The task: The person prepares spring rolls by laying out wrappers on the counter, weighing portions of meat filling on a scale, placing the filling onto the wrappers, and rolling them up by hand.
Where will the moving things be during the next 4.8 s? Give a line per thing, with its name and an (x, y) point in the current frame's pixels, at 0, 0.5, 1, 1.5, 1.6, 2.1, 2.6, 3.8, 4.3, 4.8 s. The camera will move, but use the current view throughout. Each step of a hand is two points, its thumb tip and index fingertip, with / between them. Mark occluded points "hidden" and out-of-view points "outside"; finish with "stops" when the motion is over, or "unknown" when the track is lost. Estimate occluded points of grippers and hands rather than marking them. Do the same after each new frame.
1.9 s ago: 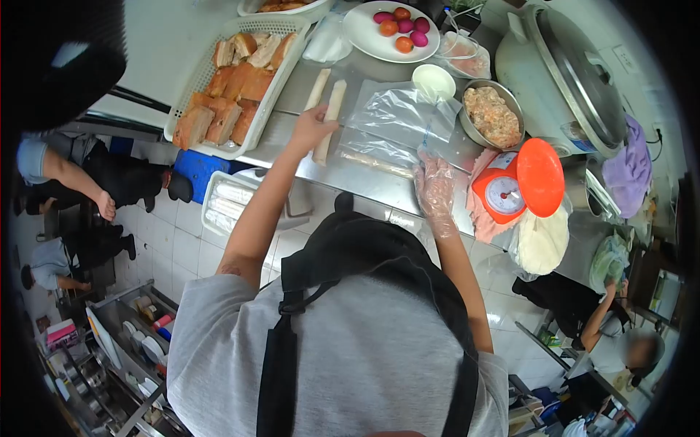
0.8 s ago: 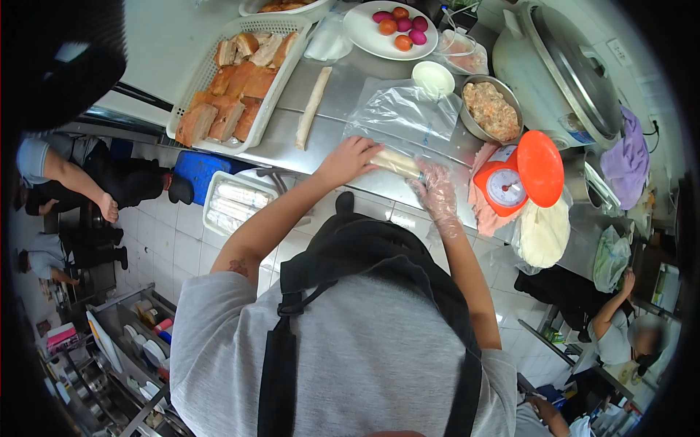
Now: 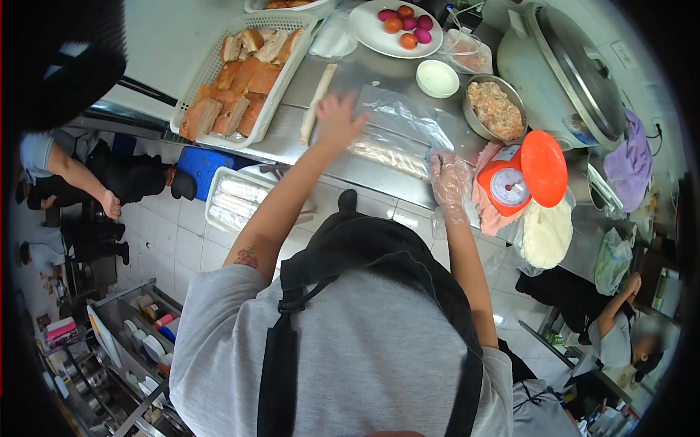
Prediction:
pale spring roll: (388, 155) (388, 155) (388, 155) (394, 154) (396, 155) (402, 142) (392, 142) (297, 194) hidden hidden
pale spring roll: (317, 102) (348, 117) (396, 142) (397, 144) (398, 145) (403, 138) (393, 136) (297, 190) hidden hidden
pale spring roll: (386, 162) (386, 162) (386, 162) (392, 162) (394, 163) (401, 147) (390, 147) (300, 198) hidden hidden
clear plastic sheet: (397, 129) (403, 130) (403, 130) (401, 128) (402, 128) (403, 126) (394, 131) (287, 199) (226, 222) (231, 221)
left hand: (363, 116)/(353, 89) (346, 120)/(356, 119) (372, 146)/(380, 132) (372, 142)/(379, 130) (378, 149)/(383, 129) (386, 140)/(385, 130) (376, 114)/(387, 102) (279, 190)/(278, 191) (220, 225)/(214, 227) (232, 219)/(214, 221)
right hand: (434, 160)/(438, 154) (433, 147)/(450, 119) (421, 159)/(421, 147) (423, 167)/(431, 150) (412, 172)/(424, 147) (429, 148)/(435, 142) (430, 133)/(438, 107) (310, 211)/(310, 189) (229, 219)/(235, 213) (235, 218)/(233, 211)

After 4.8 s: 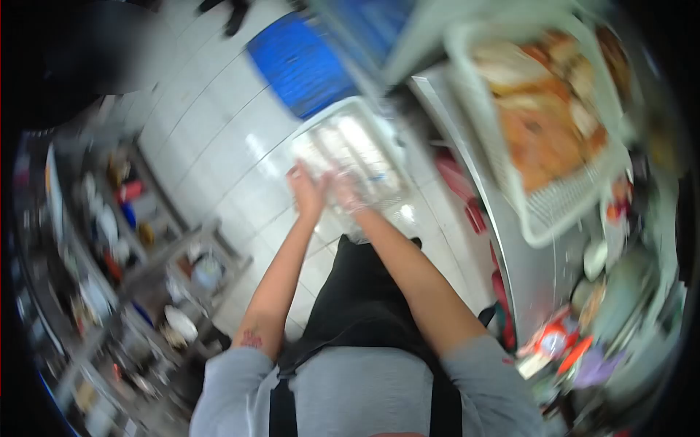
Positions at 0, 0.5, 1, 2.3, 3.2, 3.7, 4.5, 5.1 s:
round white spring roll wrapper: hidden hidden (538, 362) (536, 260) (545, 270) (549, 276) stops
portion of minced meat filling: hidden hidden hidden hidden hidden hidden (594, 312) (598, 341)
left hand: (329, 175)/(297, 157) (481, 249)/(495, 248) (535, 378)/(537, 380) (548, 251)/(563, 228) (538, 317)/(563, 303) (549, 285)/(567, 276) (543, 284)/(561, 277) (527, 284)/(545, 276)
right hand: (328, 172)/(328, 158) (457, 279)/(456, 268) (546, 363)/(548, 365) (553, 303)/(560, 298) (601, 322)/(611, 321) (586, 316)/(595, 314) (592, 314)/(599, 309) (611, 339)/(605, 336)

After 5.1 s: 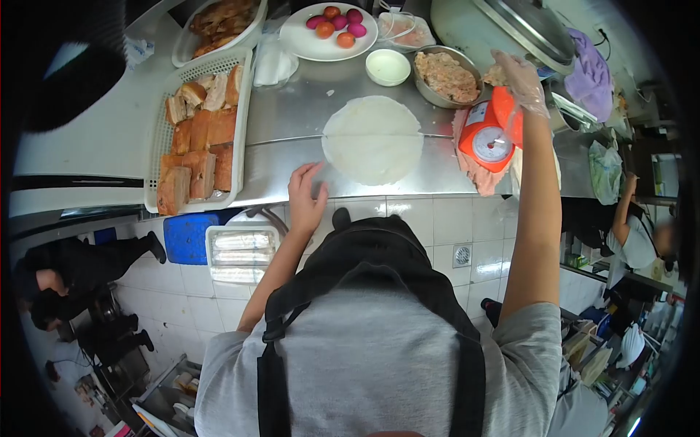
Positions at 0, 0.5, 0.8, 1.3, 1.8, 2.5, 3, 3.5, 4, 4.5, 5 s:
portion of minced meat filling: (495, 76) (521, 111) (521, 117) (516, 108) (535, 118) (532, 121) (539, 120) (538, 115) stops
left hand: (324, 185)/(320, 165) (390, 190)/(391, 167) (398, 212)/(395, 192) (381, 216)/(379, 197) (381, 214)/(375, 195) (376, 214)/(372, 196) (380, 183)/(379, 162) (500, 110)/(503, 84) (483, 77)/(489, 68) (496, 75)/(495, 68) (512, 82)/(510, 73)
right hand: (496, 53)/(501, 63) (517, 129)/(526, 89) (517, 137)/(528, 121) (516, 119)/(520, 115) (537, 113)/(533, 111) (552, 108)/(547, 107) (545, 121)/(541, 99) (513, 96)/(506, 83) (486, 83)/(486, 76) (517, 86)/(509, 81) (540, 96)/(532, 90)

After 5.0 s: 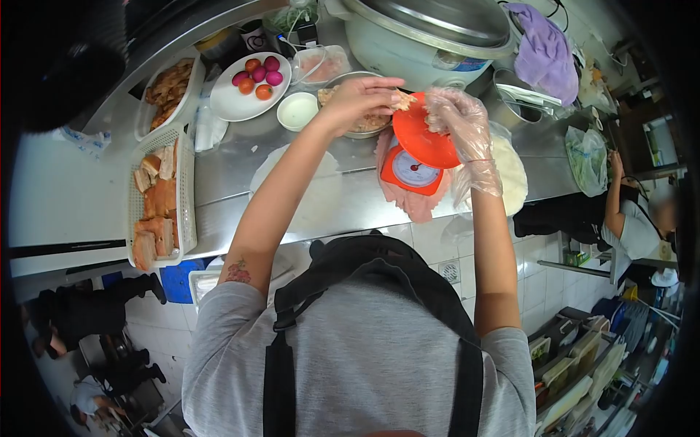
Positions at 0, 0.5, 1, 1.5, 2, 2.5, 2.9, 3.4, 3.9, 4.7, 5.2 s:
portion of minced meat filling: (436, 121) (444, 125) (452, 131) (449, 133) (436, 122) (441, 130) (441, 130) (441, 130) (441, 130) (441, 130) (434, 132)
left hand: (395, 97)/(400, 84) (351, 105)/(353, 91) (329, 124)/(329, 110) (388, 201)/(390, 193) (368, 205)/(373, 195) (344, 196)/(346, 184) (338, 194)/(341, 181) (328, 193)/(330, 181) (337, 193)/(343, 182) (363, 191)/(370, 179) (370, 188)/(379, 176)
right hand: (435, 100)/(428, 96) (455, 108)/(455, 100) (458, 106)/(450, 105) (456, 119)/(463, 104) (438, 126)/(444, 110) (464, 102)/(465, 99) (470, 99)/(465, 88) (376, 84)/(380, 76) (375, 97)/(379, 91) (461, 121)/(454, 105) (421, 137)/(449, 108)

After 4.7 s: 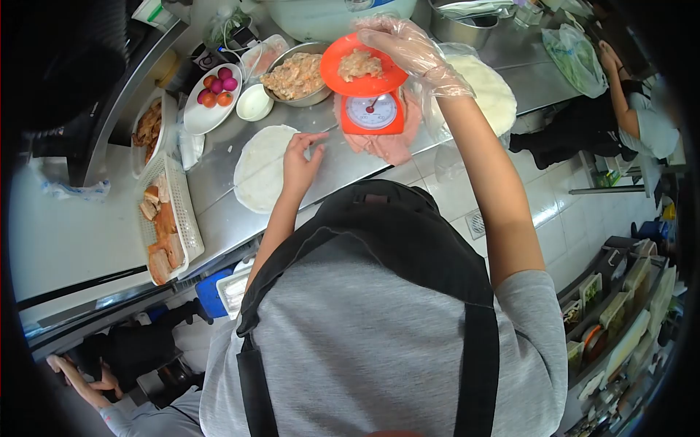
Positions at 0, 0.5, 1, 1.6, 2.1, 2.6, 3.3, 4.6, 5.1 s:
portion of minced meat filling: (360, 66) (357, 64) (286, 79) (240, 158) (247, 175) (244, 177) (244, 175) (248, 175) (253, 172)
left hand: (321, 148)/(324, 135) (325, 142)/(329, 129) (262, 182)/(258, 169) (103, 402)/(79, 395) (89, 400)/(67, 390) (244, 186)/(239, 173) (244, 184)/(238, 173) (245, 183)/(241, 170) (255, 177)/(252, 170)
right hand: (364, 37)/(359, 29) (348, 73)/(369, 37) (291, 58)/(287, 56) (240, 171)/(236, 146) (254, 183)/(237, 161) (253, 177)/(247, 166) (245, 180)/(242, 166) (258, 171)/(256, 156) (254, 176)/(251, 161)

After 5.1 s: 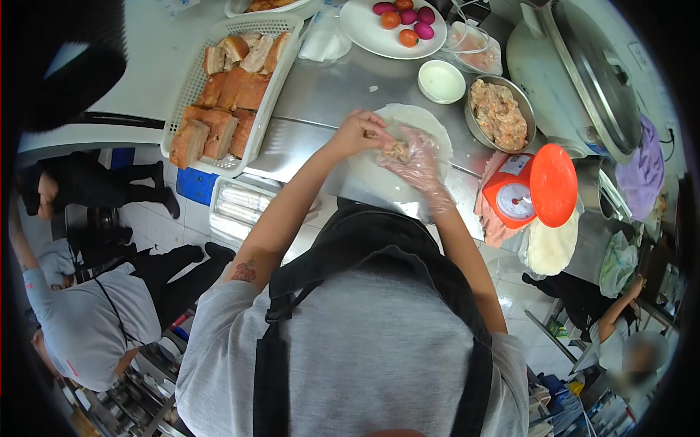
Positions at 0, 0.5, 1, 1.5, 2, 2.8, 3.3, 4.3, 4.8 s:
portion of minced meat filling: (394, 147) (398, 147) (403, 151) (403, 149) (401, 150) (406, 150) (416, 153) (404, 152) (406, 150)
left hand: (386, 149)/(389, 140) (390, 152)/(394, 138) (395, 153)/(400, 144) (396, 156)/(401, 143) (394, 153)/(402, 143) (400, 157)/(404, 144) (415, 161)/(424, 148) (431, 173)/(437, 163) (431, 165)/(437, 157)
right hand: (389, 150)/(400, 135) (404, 156)/(404, 139) (406, 159)/(414, 151) (404, 157)/(406, 142) (405, 160)/(411, 147) (414, 162)/(418, 147) (429, 170)/(435, 149) (436, 170)/(439, 155) (443, 170)/(448, 162)

